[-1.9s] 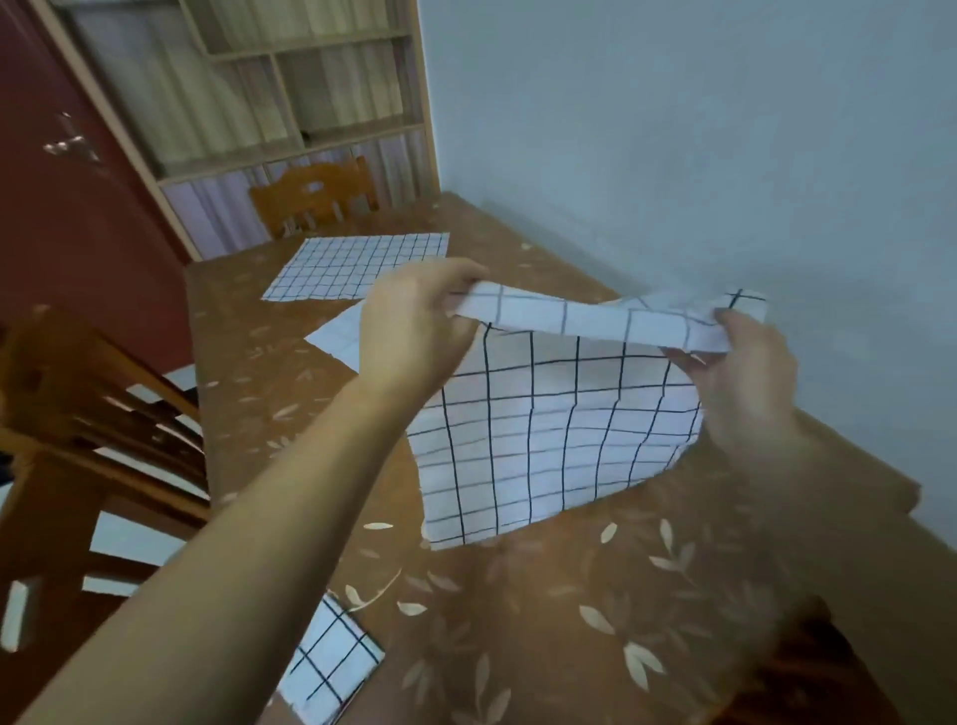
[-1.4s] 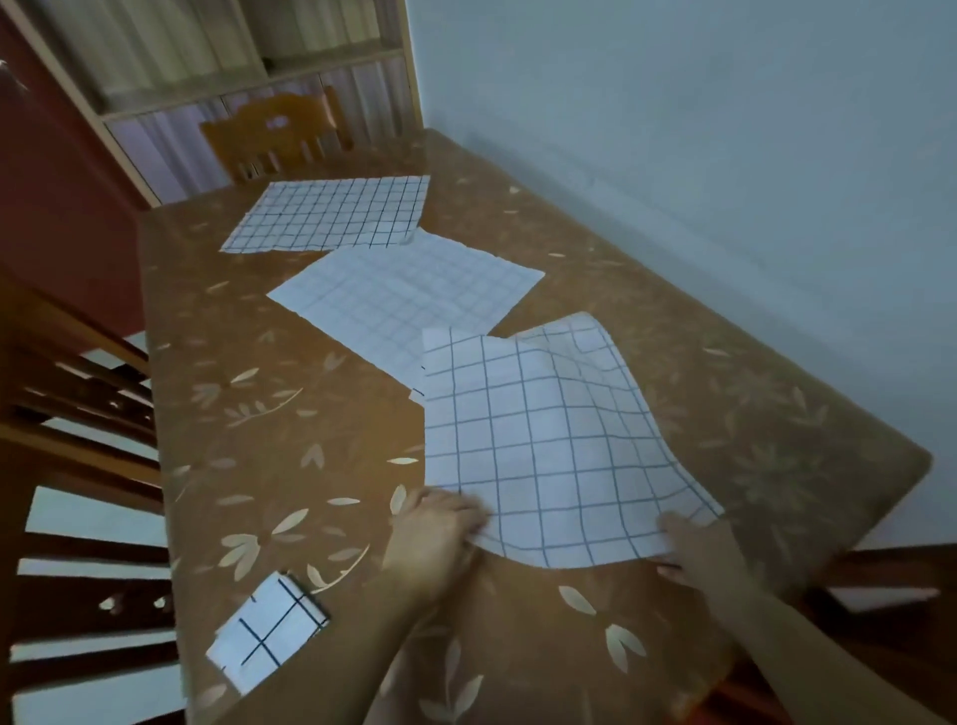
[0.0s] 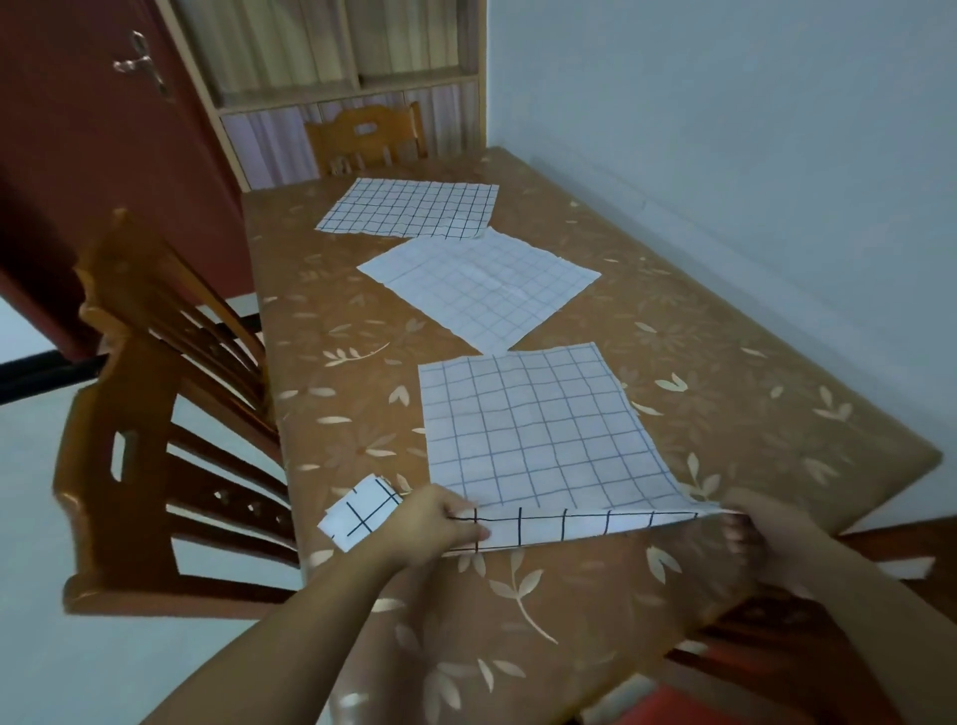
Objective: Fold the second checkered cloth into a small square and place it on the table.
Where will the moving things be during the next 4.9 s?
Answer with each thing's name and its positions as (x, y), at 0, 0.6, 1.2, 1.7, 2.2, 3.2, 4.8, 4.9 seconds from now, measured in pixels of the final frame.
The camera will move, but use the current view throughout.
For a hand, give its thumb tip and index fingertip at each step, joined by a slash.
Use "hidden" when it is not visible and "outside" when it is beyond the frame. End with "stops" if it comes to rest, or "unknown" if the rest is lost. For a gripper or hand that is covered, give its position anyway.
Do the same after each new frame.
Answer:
white checkered cloth: (541, 445) (544, 426) (535, 420) (536, 425) (535, 426) (534, 424) (506, 495) (494, 517)
left hand: (488, 528)/(462, 552) (457, 393)/(457, 396) (535, 439)/(522, 402) (534, 445)/(512, 410) (531, 462)/(504, 422) (555, 452)/(539, 412) (525, 548)/(527, 542) (503, 567)/(505, 564)
right hand: (718, 502)/(710, 517) (636, 369)/(617, 374) (571, 415)/(574, 400) (560, 433)/(565, 406) (561, 433)/(566, 406) (619, 464)/(612, 443) (634, 558)/(645, 564) (634, 563)/(655, 568)

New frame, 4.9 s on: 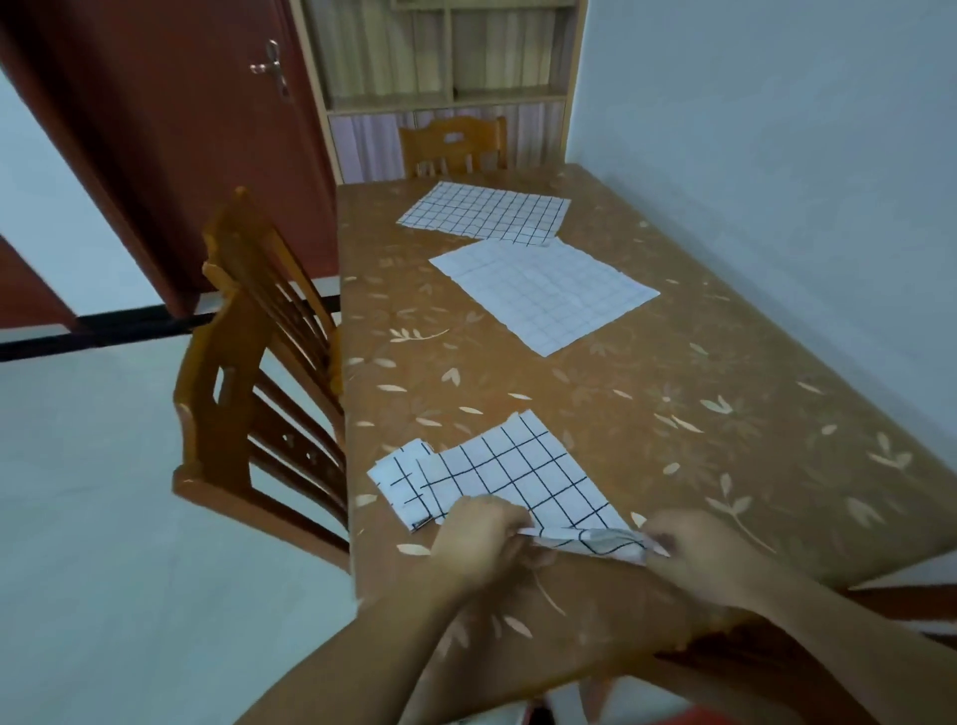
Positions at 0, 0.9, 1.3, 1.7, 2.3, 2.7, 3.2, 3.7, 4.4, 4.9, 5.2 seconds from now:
white checkered cloth: (523, 484) (597, 386) (599, 307) (598, 381) (597, 434) (599, 426) (591, 429) stops
left hand: (525, 528)/(527, 528) (538, 399)/(535, 403) (523, 264)/(524, 287) (538, 408)/(524, 436) (537, 442)/(532, 458) (545, 453)/(534, 465) (527, 440)/(525, 455) (526, 435)/(522, 447) (529, 431)/(516, 427) (576, 449)/(567, 426) (576, 459)/(566, 440)
right hand: (648, 548)/(668, 556) (651, 432)/(643, 421) (649, 281)/(647, 284) (644, 425)/(641, 422) (645, 438)/(642, 444) (648, 419)/(642, 424) (637, 436)/(636, 446) (644, 432)/(639, 436) (644, 432)/(656, 445) (634, 427)/(637, 419) (585, 462)/(592, 469)

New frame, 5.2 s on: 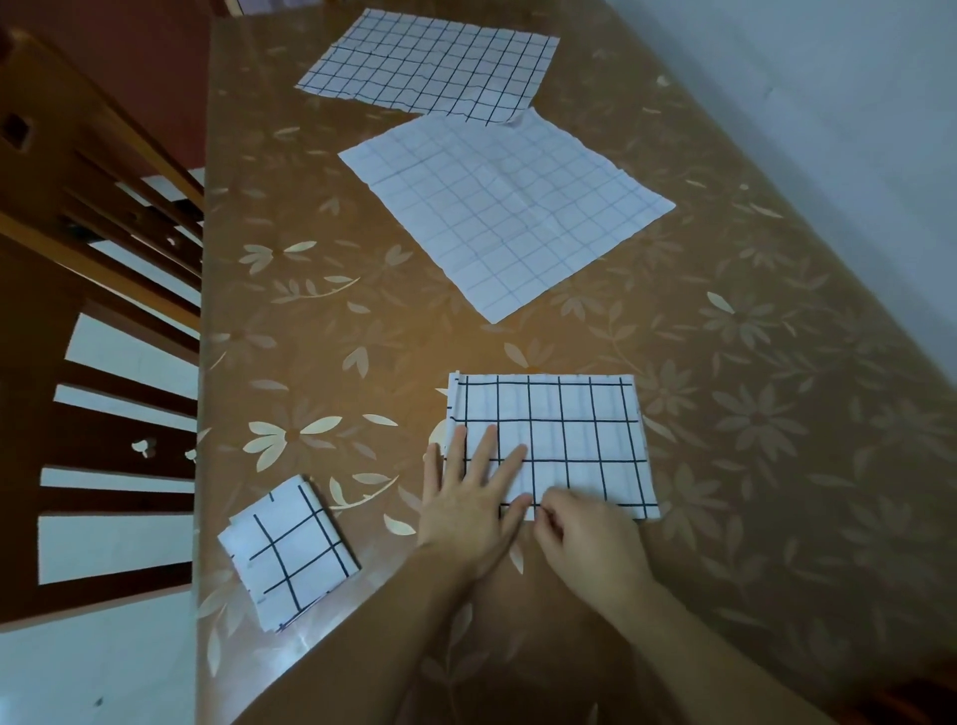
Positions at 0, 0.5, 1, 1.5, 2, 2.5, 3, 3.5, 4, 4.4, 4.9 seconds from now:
white checkered cloth: (549, 445) (545, 447) (546, 447) (556, 481) (523, 544) (525, 583) (531, 519) (548, 577) (535, 566) stops
left hand: (525, 498)/(516, 458) (466, 482)/(452, 439) (545, 531)/(546, 501) (548, 576)/(554, 564) (483, 610)/(499, 592) (440, 630)/(438, 641) (447, 561)/(455, 582) (468, 610)/(470, 653) (507, 617)/(488, 546) (502, 613)/(476, 544) (492, 614)/(466, 537)
right hand: (535, 512)/(545, 523) (631, 506)/(647, 520) (653, 521)/(655, 516) (607, 596)/(617, 587) (628, 594)/(637, 600) (601, 613)/(601, 629) (615, 524)/(605, 531) (624, 570)/(630, 587) (607, 541)/(613, 523) (556, 601)/(527, 552) (620, 604)/(606, 562)

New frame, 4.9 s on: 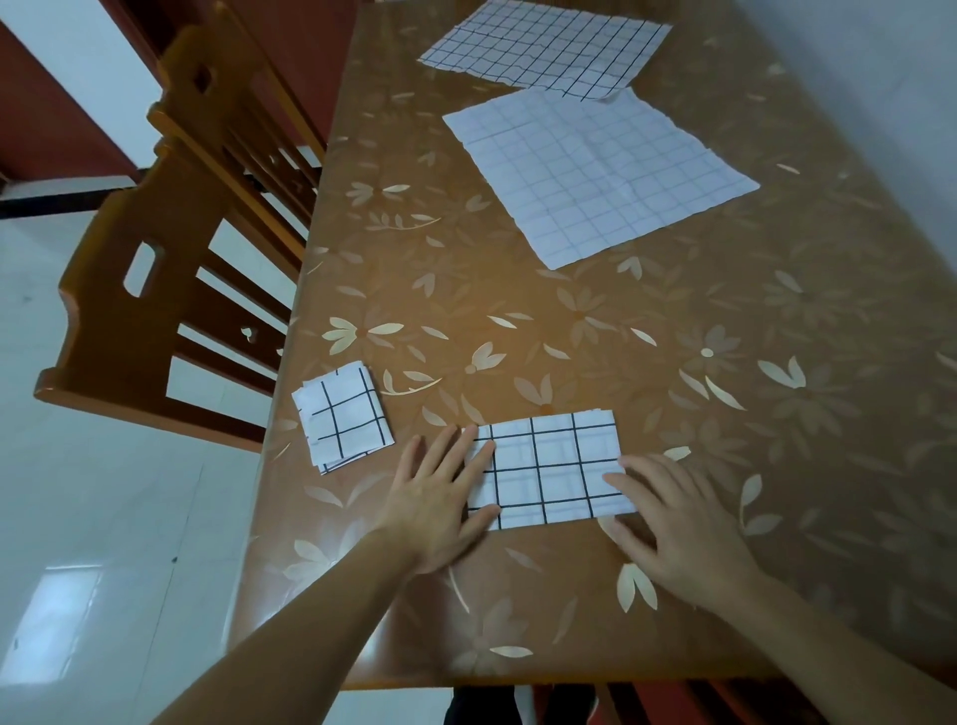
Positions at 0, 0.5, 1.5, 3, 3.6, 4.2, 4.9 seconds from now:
white checkered cloth: (544, 469) (543, 471) (512, 511) (513, 510) (527, 497) (531, 518) (211, 500)
left hand: (497, 499)/(488, 437) (556, 533)/(546, 479) (462, 536)/(481, 523) (469, 501)/(447, 540) (489, 526)/(491, 501) (501, 528)/(503, 496) (144, 513)/(167, 529)
right hand: (616, 517)/(612, 484) (609, 515)/(615, 514) (553, 576)/(543, 516) (555, 513)/(567, 551) (510, 548)/(522, 549) (587, 526)/(595, 500) (282, 472)/(272, 492)

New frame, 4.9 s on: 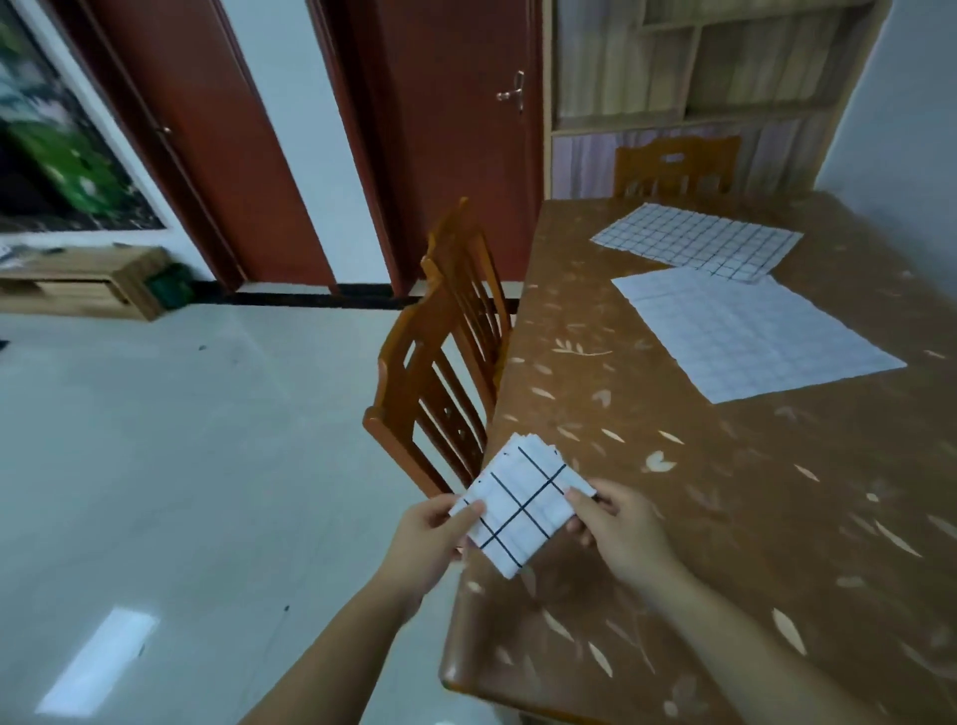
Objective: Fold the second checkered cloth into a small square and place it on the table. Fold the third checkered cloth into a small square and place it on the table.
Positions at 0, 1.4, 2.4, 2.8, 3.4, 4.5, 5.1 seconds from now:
white checkered cloth: (520, 502) (344, 282) (495, 313) (523, 332) (551, 347) stops
white checkered cloth: (745, 332) (745, 332) (745, 332) (745, 332) (745, 332) (745, 332) (729, 344)
left hand: (480, 500)/(488, 516) (319, 267)/(324, 269) (485, 284)/(490, 289) (513, 308)/(512, 305) (536, 325)/(537, 329) (563, 200)/(574, 201) (619, 281)/(646, 278)
right hand: (569, 493)/(559, 506) (338, 288)/(340, 289) (483, 317)/(484, 314) (515, 337)/(524, 338) (543, 356)/(553, 349) (553, 237)/(568, 242) (617, 287)/(635, 297)

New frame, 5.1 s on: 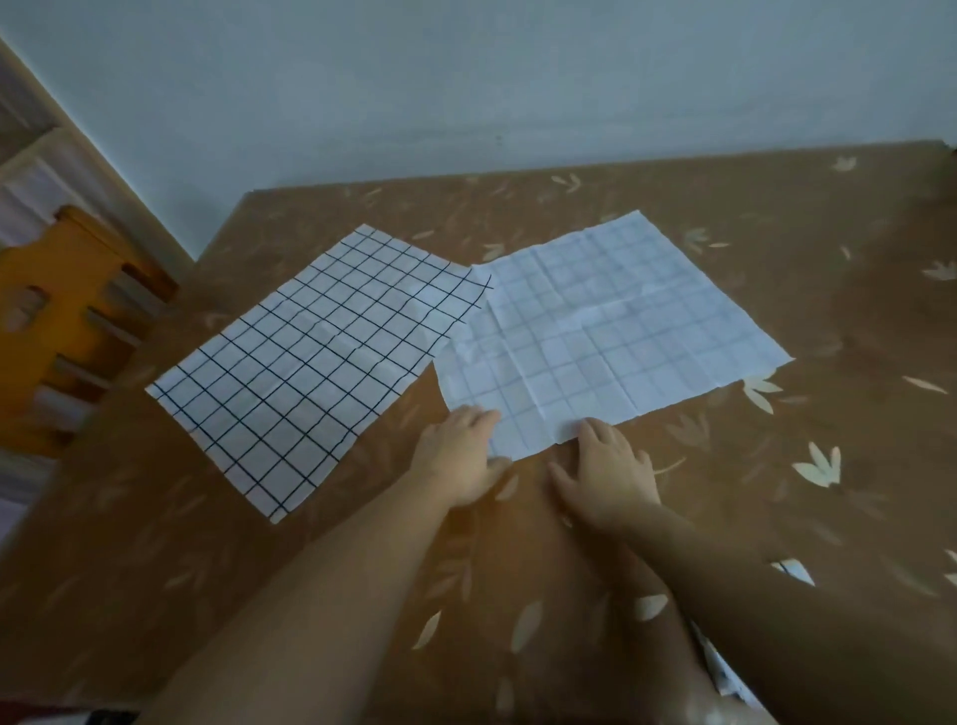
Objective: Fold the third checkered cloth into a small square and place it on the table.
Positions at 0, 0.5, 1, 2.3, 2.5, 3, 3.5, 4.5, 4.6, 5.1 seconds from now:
white checkered cloth: (598, 332) (598, 333) (620, 398) (617, 310) (571, 410) (531, 466) (537, 339) (503, 415) (512, 419) (492, 450)
left hand: (511, 451)/(495, 403) (512, 445)/(507, 449) (567, 489)/(571, 398) (406, 305)/(428, 269) (376, 544)/(410, 530) (369, 554)/(393, 555) (291, 304)/(305, 299) (364, 507)/(353, 522) (352, 478)/(362, 478) (336, 456)/(348, 468)
right hand: (553, 453)/(566, 426) (558, 424)/(559, 432) (733, 434)/(732, 459) (872, 273)/(875, 312) (726, 481)/(742, 508) (689, 584)/(687, 595) (663, 305)/(662, 359) (666, 495)/(667, 510) (703, 439)/(660, 492) (624, 468)/(616, 473)

